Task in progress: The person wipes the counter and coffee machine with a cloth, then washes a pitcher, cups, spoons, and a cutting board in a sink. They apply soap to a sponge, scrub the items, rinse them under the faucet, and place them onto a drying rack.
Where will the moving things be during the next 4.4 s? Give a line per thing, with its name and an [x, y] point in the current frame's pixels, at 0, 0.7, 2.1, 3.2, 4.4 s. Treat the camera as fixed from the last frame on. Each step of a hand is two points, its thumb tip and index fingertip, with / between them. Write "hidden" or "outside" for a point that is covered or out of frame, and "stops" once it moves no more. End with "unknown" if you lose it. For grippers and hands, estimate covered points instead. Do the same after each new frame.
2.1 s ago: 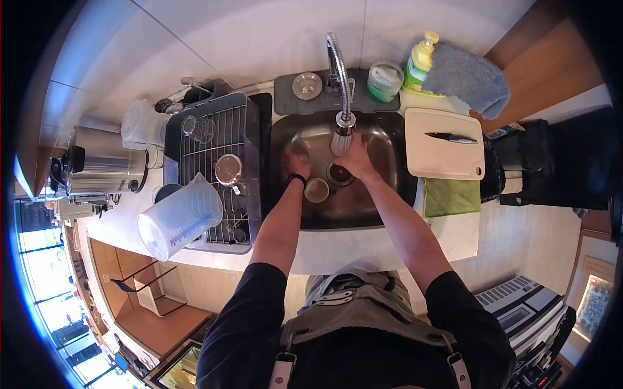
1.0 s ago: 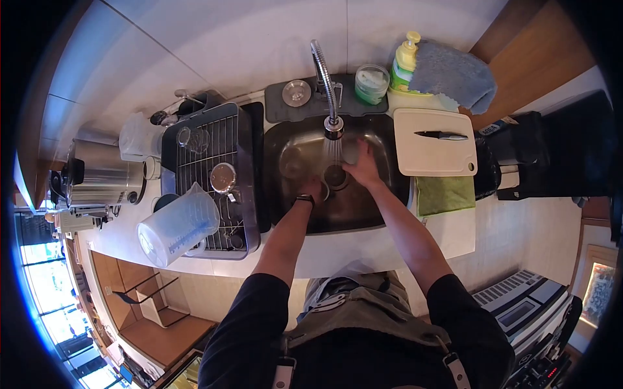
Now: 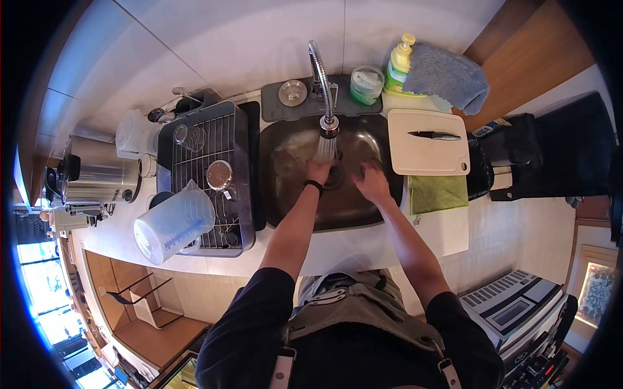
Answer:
small beige cup: [324, 159] [328, 152] [319, 195] stops
black-handled knife: [434, 135] [434, 135] [333, 166] [329, 156] [329, 155]
left hand: [334, 161]/[325, 156] [340, 166]/[319, 143] [328, 159]/[334, 157] [323, 152]/[330, 148] [322, 152]/[327, 150]
right hand: [354, 178]/[363, 165] [338, 108]/[335, 106] [334, 174]/[339, 163] [325, 158]/[327, 151] [332, 157]/[333, 146]

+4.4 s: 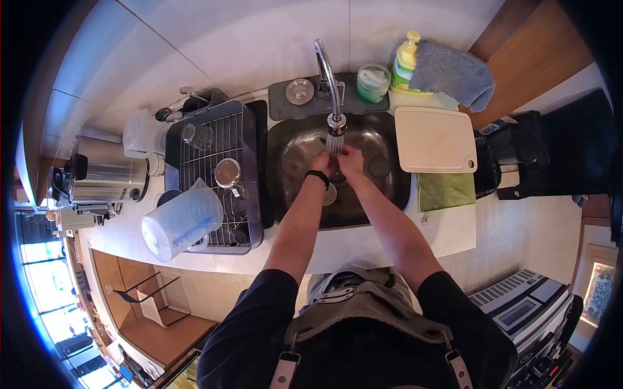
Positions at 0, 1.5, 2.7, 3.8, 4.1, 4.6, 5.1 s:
black-handled knife: [337, 153] [359, 174] [187, 93] stops
beige cutting board: [435, 140] [435, 140] [435, 140] [435, 140] [439, 142] [443, 146] [341, 158]
left hand: [329, 150]/[335, 148] [331, 163]/[334, 162] [330, 186]/[336, 183] [376, 155]/[378, 156] [401, 142]/[399, 142] [396, 146]/[397, 144] [295, 163]/[296, 164]
right hand: [339, 155]/[341, 144] [366, 171]/[370, 161] [180, 96]/[182, 91] [379, 140]/[381, 133] [476, 167]/[481, 162] [490, 172]/[493, 162] [384, 176]/[388, 159]

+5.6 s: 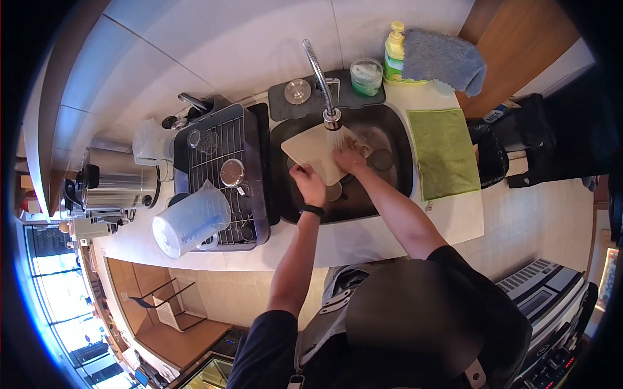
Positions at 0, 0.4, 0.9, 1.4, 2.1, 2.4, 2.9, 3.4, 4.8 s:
beige cutting board: [321, 153] [333, 155] [336, 152] [327, 152] [337, 148] [321, 150] [327, 154] [348, 149] [322, 162]
left hand: [306, 165]/[302, 164] [330, 163]/[322, 158] [323, 160]/[321, 157] [308, 158]/[306, 154] [307, 157]/[310, 152] [301, 153]/[301, 148] [331, 147]/[317, 144] [337, 140]/[336, 135] [308, 164]/[308, 164]
right hand: [334, 151]/[345, 141] [344, 145]/[348, 142] [341, 155]/[337, 146] [348, 148]/[345, 144] [309, 152]/[302, 139] [346, 155]/[348, 149] [353, 164]/[344, 150] [350, 130]/[351, 116] [328, 150]/[328, 147]

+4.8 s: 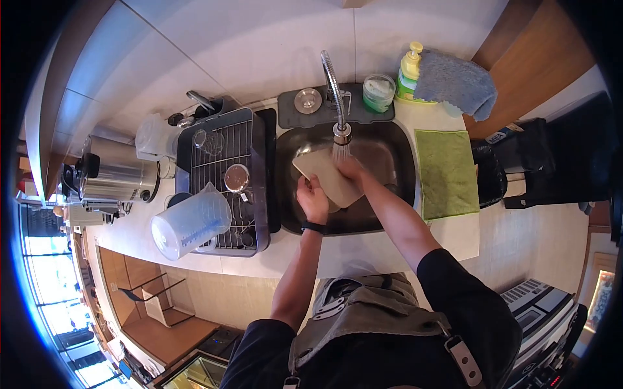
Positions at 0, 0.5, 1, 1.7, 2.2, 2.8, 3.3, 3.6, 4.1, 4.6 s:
beige cutting board: [329, 176] [317, 183] [308, 187] [320, 171] [347, 184] [174, 134] [163, 216] [173, 220] [164, 213] [160, 204]
translucent plastic measuring pitcher: [191, 223] [191, 223] [191, 223] [191, 223] [191, 223] [191, 223] [191, 223] [191, 223] [191, 223] [165, 240]
dark blue bowl: [178, 200] hidden hidden hidden hidden [180, 215] [186, 222] [186, 223] [184, 216] [184, 216]
left hand: [314, 176]/[314, 176] [301, 185]/[294, 180] [295, 193]/[285, 185] [280, 183]/[260, 155] [226, 270]/[224, 252] [168, 240]/[163, 232] [178, 243]/[171, 237] [177, 244]/[171, 238] [172, 244]/[167, 239] [171, 262]/[143, 242]
right hand: [333, 162]/[333, 159] [343, 115]/[341, 112] [356, 106]/[356, 102] [344, 208]/[345, 187] [357, 211]/[358, 199] [160, 157]/[162, 150] [138, 207]/[135, 217] [148, 207]/[147, 217] [144, 210]/[140, 214] [199, 167]/[194, 156]

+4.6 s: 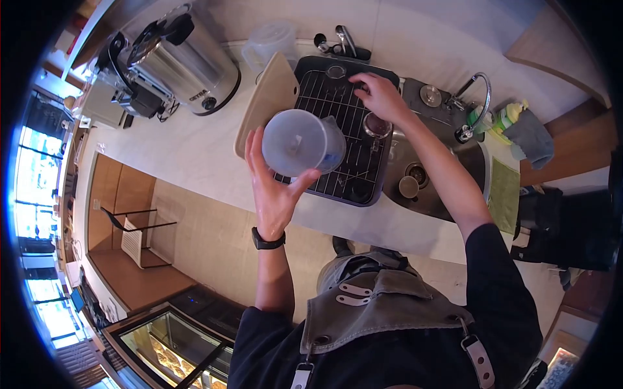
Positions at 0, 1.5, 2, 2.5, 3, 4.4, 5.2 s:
translucent plastic measuring pitcher: [303, 143] [321, 76] stops
clear tub of green soap: [480, 120] [480, 120] [480, 120] [479, 120] [487, 124] [473, 160] [461, 167]
white dishcloth sponge: [485, 116] [485, 116] [485, 116] [485, 114] [495, 117] [487, 157] [471, 165]
left hand: [319, 171]/[263, 131] [337, 69]/[320, 44] [473, 193]/[471, 182] [484, 211]/[479, 200] [491, 142]/[484, 128] [482, 173]/[472, 148] [468, 173]/[461, 153]
right hand: [357, 92]/[354, 80] [405, 105]/[403, 93] [492, 150]/[490, 146] [487, 115]/[487, 107] [500, 109]/[500, 101] [491, 149]/[485, 145] [476, 159]/[473, 153]

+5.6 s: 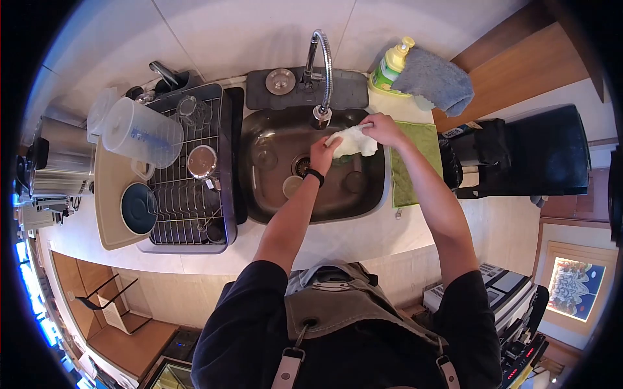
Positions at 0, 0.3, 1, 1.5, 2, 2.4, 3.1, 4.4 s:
left hand: [341, 139]/[338, 137] [340, 136]/[340, 133] [338, 153]/[346, 137] [354, 148]/[356, 136] [347, 152]/[354, 140] [352, 154]/[361, 139] [354, 151]/[350, 141] [355, 154]/[361, 142]
right hand: [364, 131]/[364, 126] [362, 123]/[361, 121] [362, 134]/[363, 135] [374, 139]/[364, 128] [372, 137]/[362, 135] [376, 135]/[365, 134] [361, 139]/[364, 134] [370, 135]/[361, 129]

